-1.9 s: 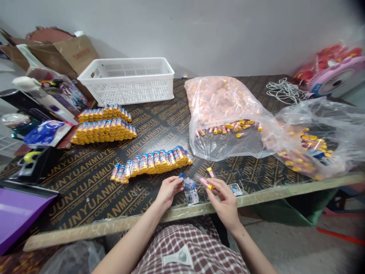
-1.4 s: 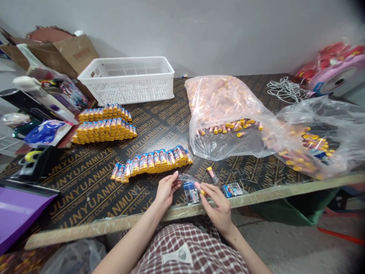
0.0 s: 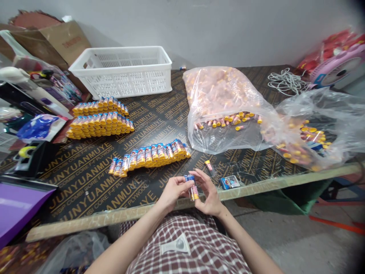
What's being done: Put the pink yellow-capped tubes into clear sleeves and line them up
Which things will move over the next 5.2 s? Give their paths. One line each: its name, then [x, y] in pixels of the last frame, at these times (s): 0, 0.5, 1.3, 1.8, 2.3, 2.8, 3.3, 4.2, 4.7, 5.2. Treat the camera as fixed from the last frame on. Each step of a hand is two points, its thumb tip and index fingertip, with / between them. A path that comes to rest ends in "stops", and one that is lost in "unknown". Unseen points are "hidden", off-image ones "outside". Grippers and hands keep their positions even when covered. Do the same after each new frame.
pink yellow-capped tube: [193, 191] [172, 147] hidden hidden hidden hidden hidden hidden hidden hidden
clear sleeve with blue top: [192, 184] [171, 143] hidden hidden hidden hidden hidden hidden hidden hidden
pink yellow-capped tube: [209, 166] [209, 166] [208, 164] [209, 171] [207, 174] [201, 176] [192, 182] [195, 192] [195, 192] [168, 150]
clear sleeve with blue top: hidden hidden hidden hidden [189, 182] [183, 172] [184, 174] [193, 185] [193, 185] [167, 146]
left hand: [195, 182]/[194, 186] [178, 142]/[172, 136] [185, 177]/[183, 178] [184, 177]/[184, 180] [184, 178]/[183, 180] [180, 169]/[179, 171] [177, 166]/[179, 171] [196, 185]/[194, 188] [195, 184]/[194, 187] [178, 150]/[170, 141]
right hand: [196, 199]/[196, 171] [191, 158]/[194, 145] [206, 164]/[205, 155] [207, 171]/[206, 168] [206, 173]/[205, 171] [207, 184]/[204, 177] [199, 188]/[194, 180] [198, 200]/[197, 172] [197, 198]/[198, 171] [194, 170]/[197, 150]

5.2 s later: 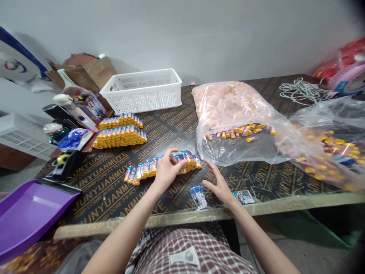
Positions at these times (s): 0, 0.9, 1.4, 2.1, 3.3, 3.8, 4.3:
stacked row of sleeved tubes: [160, 166] [167, 165] [167, 166] [167, 166] [132, 154] [116, 159] [125, 159]
left hand: [188, 161]/[181, 153] [127, 173]/[129, 169] [138, 187]/[134, 172] [143, 185]/[134, 169] [104, 169]/[99, 157] unknown
right hand: [203, 181]/[206, 162] [190, 174]/[195, 153] [189, 173]/[194, 156] [188, 176]/[193, 156] [141, 161]/[147, 145] [135, 171]/[138, 149] [219, 147]/[218, 139]

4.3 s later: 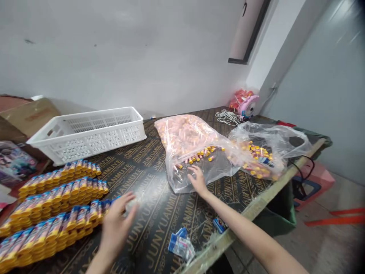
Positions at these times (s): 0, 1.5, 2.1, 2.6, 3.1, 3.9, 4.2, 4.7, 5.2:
heap of pink yellow-capped tubes: hidden [189, 158] [189, 173] [194, 184] [198, 198] stops
pink yellow-capped tube: hidden hidden hidden hidden hidden hidden hidden [196, 227] [182, 235]
clear sleeve with blue top: hidden hidden hidden hidden hidden hidden hidden [178, 252] [159, 240]
left hand: [127, 214]/[128, 203] [170, 151]/[171, 149] [179, 162]/[181, 167] [183, 179]/[185, 178] [181, 205]/[179, 194] [172, 240]/[171, 240] [177, 243]/[174, 247] [174, 245]/[173, 249] [157, 233]/[156, 235]

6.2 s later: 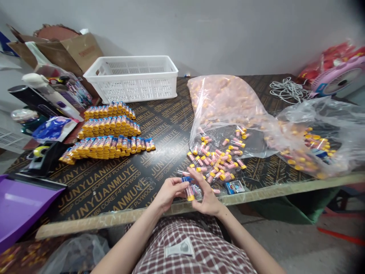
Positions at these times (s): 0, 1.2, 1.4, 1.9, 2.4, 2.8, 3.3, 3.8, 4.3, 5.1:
pink yellow-capped tube: [189, 193] [162, 177] [162, 177] stops
clear sleeve with blue top: [188, 186] [161, 173] stops
pink yellow-capped tube: hidden hidden hidden [211, 173] [208, 174] [201, 173] [190, 179] [194, 192] [194, 192] [157, 176]
clear sleeve with blue top: hidden hidden hidden [192, 186] [188, 174] [182, 168] [183, 171] [192, 186] [192, 186] [156, 172]
left hand: [189, 184]/[191, 184] [166, 170]/[159, 165] [172, 170]/[167, 169] [188, 183]/[188, 184] [187, 174]/[181, 170] [179, 164]/[178, 168] [182, 167]/[180, 164] [196, 185]/[197, 184] [197, 187]/[196, 185] [164, 169]/[153, 165]
right hand: [194, 198]/[190, 172] [188, 177]/[182, 165] [188, 174]/[182, 167] [209, 175]/[208, 167] [210, 180]/[209, 174] [206, 183]/[205, 175] [199, 187]/[192, 179] [198, 199]/[191, 172] [198, 200]/[193, 173] [198, 171]/[196, 164]

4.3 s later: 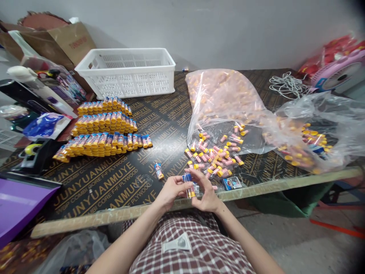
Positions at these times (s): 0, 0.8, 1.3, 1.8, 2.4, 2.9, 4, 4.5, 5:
pink yellow-capped tube: [190, 190] [154, 174] stops
clear sleeve with blue top: [189, 183] [152, 169] stops
pink yellow-capped tube: hidden hidden [191, 162] [194, 160] [195, 168] [186, 173] [188, 189] [179, 184] [151, 172]
clear sleeve with blue top: hidden hidden [189, 185] [189, 182] [177, 164] [179, 165] [187, 182] [178, 178] [150, 168]
left hand: [194, 184]/[193, 182] [161, 166]/[150, 162] [189, 181]/[187, 181] [186, 177]/[183, 178] [174, 159]/[173, 163] [174, 160]/[175, 163] [191, 180]/[189, 184] [181, 174]/[179, 178] [156, 167]/[150, 165]
right hand: [195, 196]/[190, 170] [195, 168]/[193, 161] [190, 164]/[188, 154] [192, 163]/[188, 151] [203, 178]/[201, 169] [195, 183]/[189, 175] [192, 194]/[191, 169] [183, 192]/[186, 163] [164, 178]/[163, 162]

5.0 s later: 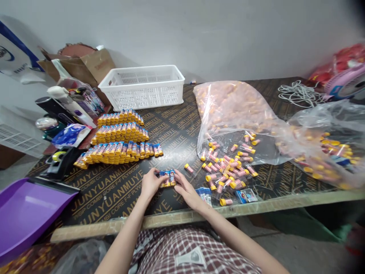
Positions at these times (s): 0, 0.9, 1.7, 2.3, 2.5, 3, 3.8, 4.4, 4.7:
pink yellow-capped tube: hidden [216, 169] [215, 182] [205, 186] [208, 185] [201, 188] [205, 199] [205, 198] [187, 187]
clear sleeve with blue top: hidden [201, 196] [193, 173] [191, 176] [189, 176] [192, 179] [203, 193] [202, 192] [186, 182]
left hand: [167, 176]/[160, 174] [197, 191]/[197, 192] [192, 172]/[189, 173] [187, 170]/[186, 174] [185, 170]/[183, 174] [186, 170]/[186, 175] [207, 193]/[206, 193] [206, 193]/[206, 193] [188, 182]/[184, 183]
right hand: [175, 188]/[174, 171] [212, 172]/[211, 165] [220, 191]/[219, 182] [212, 194]/[209, 187] [214, 194]/[211, 185] [208, 197]/[203, 188] [209, 206]/[206, 179] [207, 206]/[207, 178] [207, 199]/[213, 171]

